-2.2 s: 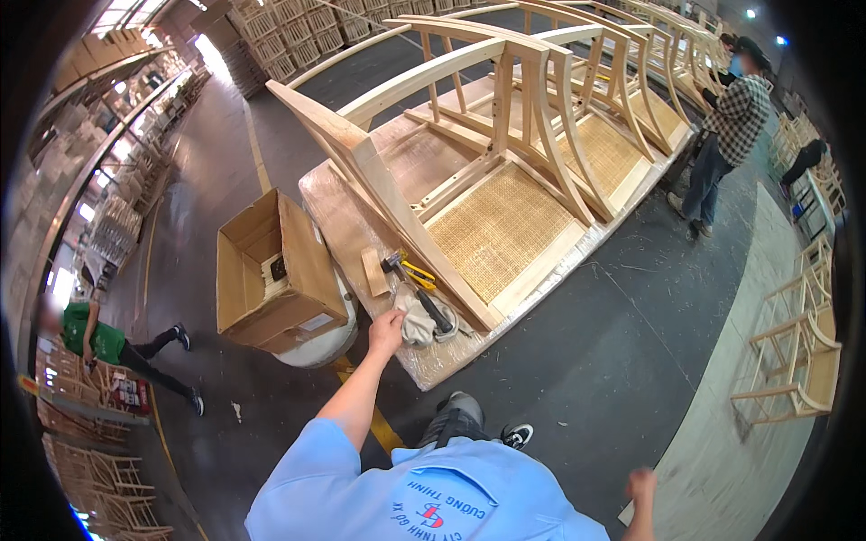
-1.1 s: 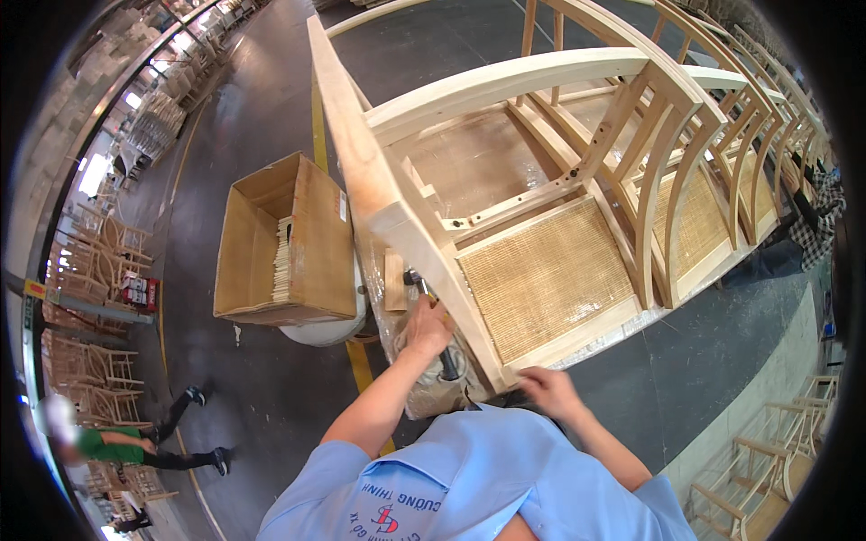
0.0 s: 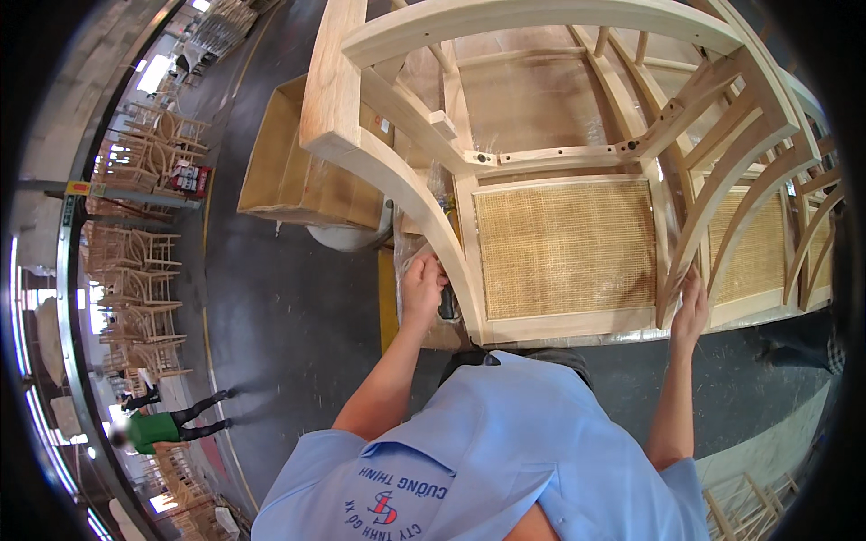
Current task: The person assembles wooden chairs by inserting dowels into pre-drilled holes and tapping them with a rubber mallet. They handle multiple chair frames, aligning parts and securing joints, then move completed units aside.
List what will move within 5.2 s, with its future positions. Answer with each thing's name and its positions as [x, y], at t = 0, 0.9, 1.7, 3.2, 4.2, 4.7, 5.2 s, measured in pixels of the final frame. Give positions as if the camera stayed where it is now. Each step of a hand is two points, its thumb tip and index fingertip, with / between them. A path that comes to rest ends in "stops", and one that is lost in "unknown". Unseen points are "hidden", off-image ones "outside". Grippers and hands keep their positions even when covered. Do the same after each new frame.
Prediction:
wooden chair frame with cane back: [552, 160] [550, 154] [517, 156] [543, 161] [543, 161] [538, 159] [527, 157]
thin wooden strip: hidden hidden hidden [472, 343] [527, 329] [492, 281] [487, 282]
left hand: [430, 253]/[442, 253] [386, 308]/[398, 296] [333, 180]/[335, 177] [446, 359]/[459, 342] [505, 360]/[505, 356] [490, 337]/[468, 328] [490, 333]/[467, 327]
right hand: [695, 278]/[693, 262] [477, 298]/[486, 276] [464, 262]/[492, 253] [515, 331]/[493, 317] [559, 289]/[547, 289] [514, 237]/[497, 248] [500, 241]/[482, 255]

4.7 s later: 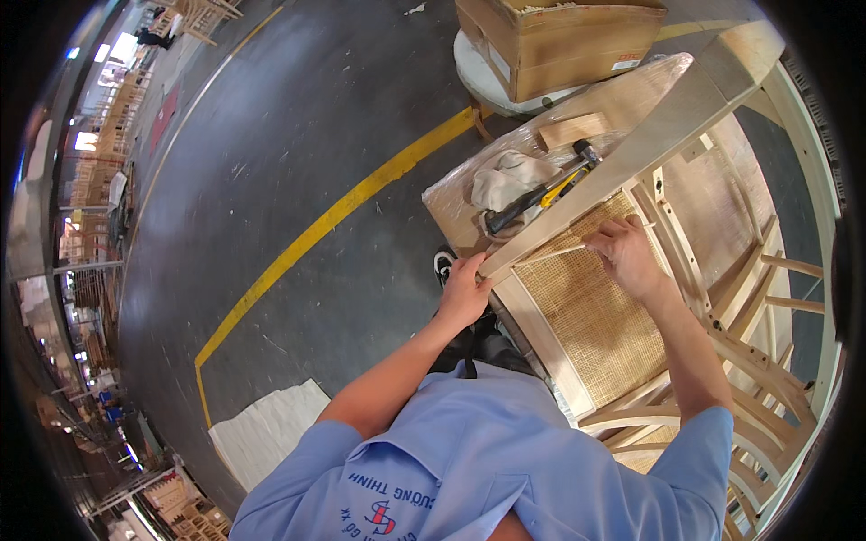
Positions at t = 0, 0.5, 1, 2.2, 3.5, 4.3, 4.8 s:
wooden chair frame with cane back: [673, 243] [670, 232] [673, 227] [677, 236] [692, 259] stops
thin wooden strip: [552, 254] [547, 250] [544, 248] hidden [572, 217] [569, 211] [568, 211]
left hand: [490, 280]/[484, 252] [494, 277]/[485, 251] [507, 274]/[489, 250] [507, 277]/[491, 253] [606, 203]/[596, 203] [593, 201]/[584, 190] [596, 199]/[585, 188]
right hand: [604, 255]/[588, 244] [593, 242]/[572, 232] [594, 236]/[569, 227] [582, 241]/[556, 220] [567, 228]/[574, 236] [554, 221]/[554, 230] [556, 220]/[555, 229]

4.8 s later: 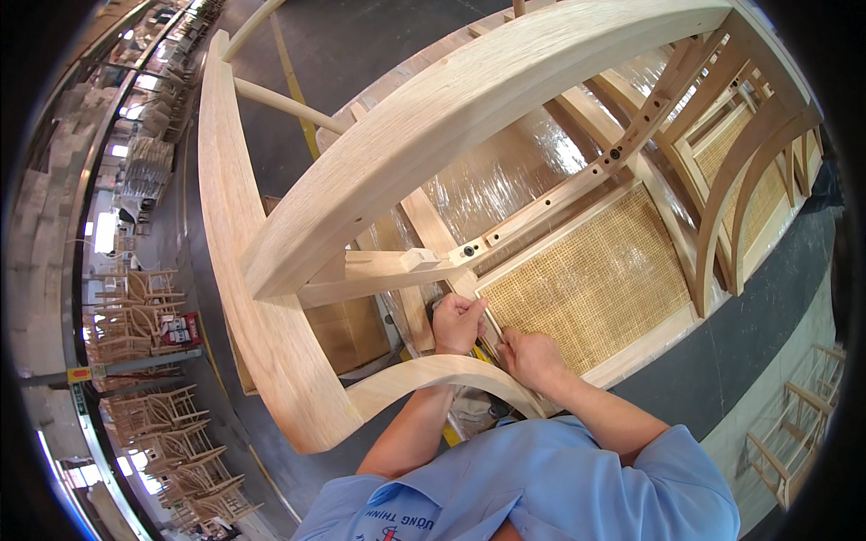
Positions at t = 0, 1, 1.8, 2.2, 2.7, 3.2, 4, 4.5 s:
rubber mallet with black grip: hidden hidden [451, 374] [422, 381] [560, 427] [529, 346] [509, 338] [514, 350]
small wooden block: [418, 293] [418, 293] [418, 293] [417, 303] [408, 333] stops
thin wooden strip: [494, 326] [511, 340] hidden hidden hidden [510, 334] stops
left hand: [483, 297]/[472, 307] [468, 278]/[470, 285] [431, 310]/[415, 295] [420, 276]/[418, 275] [505, 323]/[480, 291] [508, 319]/[487, 295] [509, 311]/[487, 288] [507, 311]/[485, 292]
right hand: [502, 347]/[510, 344] [592, 353]/[590, 346] [493, 390]/[488, 356] [477, 385]/[481, 362] [572, 440]/[582, 426] [565, 354]/[566, 341] [556, 327]/[555, 307] [559, 336]/[558, 317]

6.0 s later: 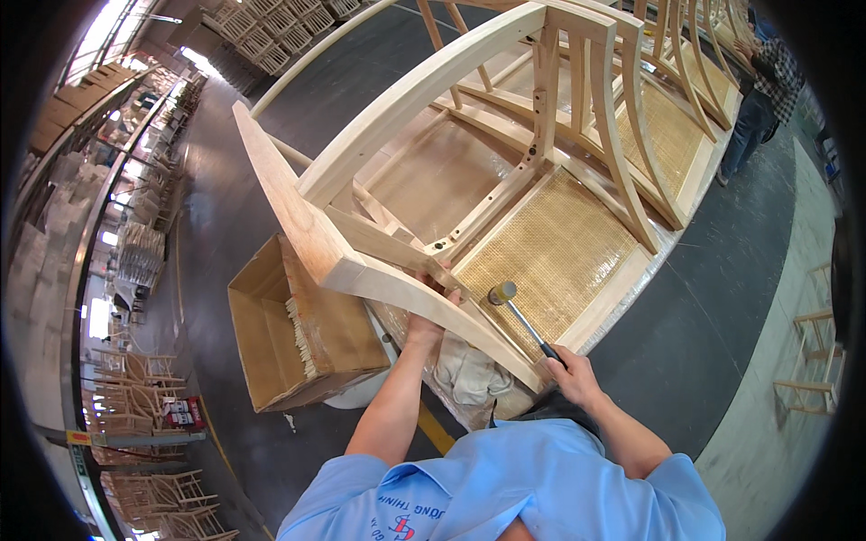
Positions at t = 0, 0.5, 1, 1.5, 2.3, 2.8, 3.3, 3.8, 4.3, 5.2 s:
rubber mallet with black grip: [526, 325] [509, 320] [522, 338] [538, 359] [543, 333] [557, 357] [568, 372] [579, 372] [588, 379] [491, 288]
small wooden block: [440, 281] [458, 289] [467, 302] [479, 316] [497, 330] [495, 349] [521, 372] [530, 374] [534, 377] [438, 430]
left hand: [462, 292]/[439, 262] [471, 298]/[472, 274] [481, 317]/[488, 306] [488, 315]/[501, 314] [508, 338]/[479, 307] [509, 343]/[481, 318] [531, 362]/[505, 335] [539, 369]/[512, 346] [549, 370]/[520, 349] [446, 426]/[421, 411]
right hand: [547, 360]/[548, 346] [545, 358]/[544, 339] [557, 382]/[556, 362] [565, 399]/[566, 378] [581, 381]/[578, 359] [597, 391]/[594, 367] [611, 403]/[605, 380] [621, 402]/[615, 380] [626, 402]/[620, 383] [530, 319]/[523, 301]

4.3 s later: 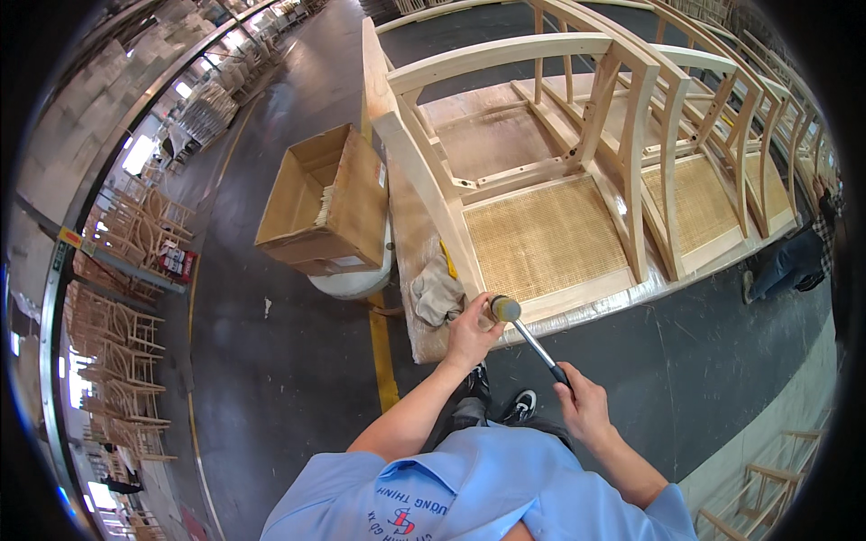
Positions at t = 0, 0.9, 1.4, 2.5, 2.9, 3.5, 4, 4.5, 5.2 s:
rubber mallet with black grip: [533, 342] [490, 233] [493, 233] [449, 298] [448, 276] [445, 282] [423, 318] [650, 304] [636, 243]
small wooden block: [489, 314] [390, 321] [419, 264] [424, 249] [424, 249] [424, 249] [424, 249] [424, 249] hidden
thin wooden strip: hidden hidden hidden hidden hidden hidden [275, 133] [501, 261] [571, 246]
left hand: [504, 322]/[489, 291] [398, 323]/[385, 303] [427, 255]/[420, 246] [369, 285]/[373, 273] [324, 212]/[326, 211] [347, 244]/[351, 239] [272, 153]/[275, 147] [460, 268]/[472, 261] [543, 245]/[549, 239]
right hand: [557, 384]/[559, 363] [510, 273]/[512, 257] [509, 268]/[512, 258] [463, 344]/[469, 339] [447, 321]/[462, 310] [444, 331]/[459, 325] [450, 368]/[457, 356] [630, 351]/[624, 352] [644, 275]/[648, 273]

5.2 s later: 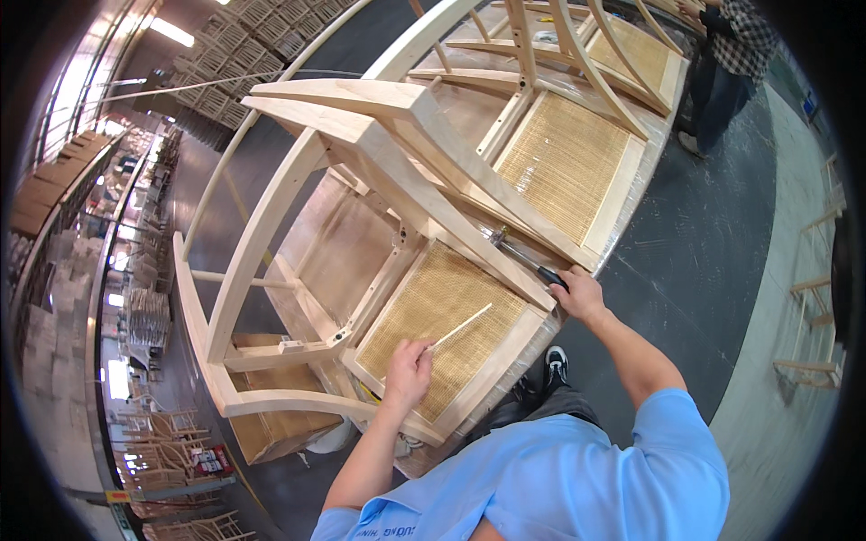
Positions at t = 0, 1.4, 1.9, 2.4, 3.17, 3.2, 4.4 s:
thin wooden strip: [455, 331] [505, 295] [505, 294] [506, 294] [506, 292] [506, 292] [495, 273]
left hand: [428, 353]/[431, 342] [475, 287]/[496, 283] [475, 283]/[496, 281] [474, 284]/[496, 282] [480, 287]/[503, 284] [480, 288]/[503, 284] [487, 268]/[489, 263]
right hand: [553, 283]/[558, 273] [552, 329]/[548, 327] [544, 320]/[551, 309] [543, 320]/[552, 307] [530, 310]/[550, 304] [530, 309]/[550, 304] [543, 303]/[563, 301]

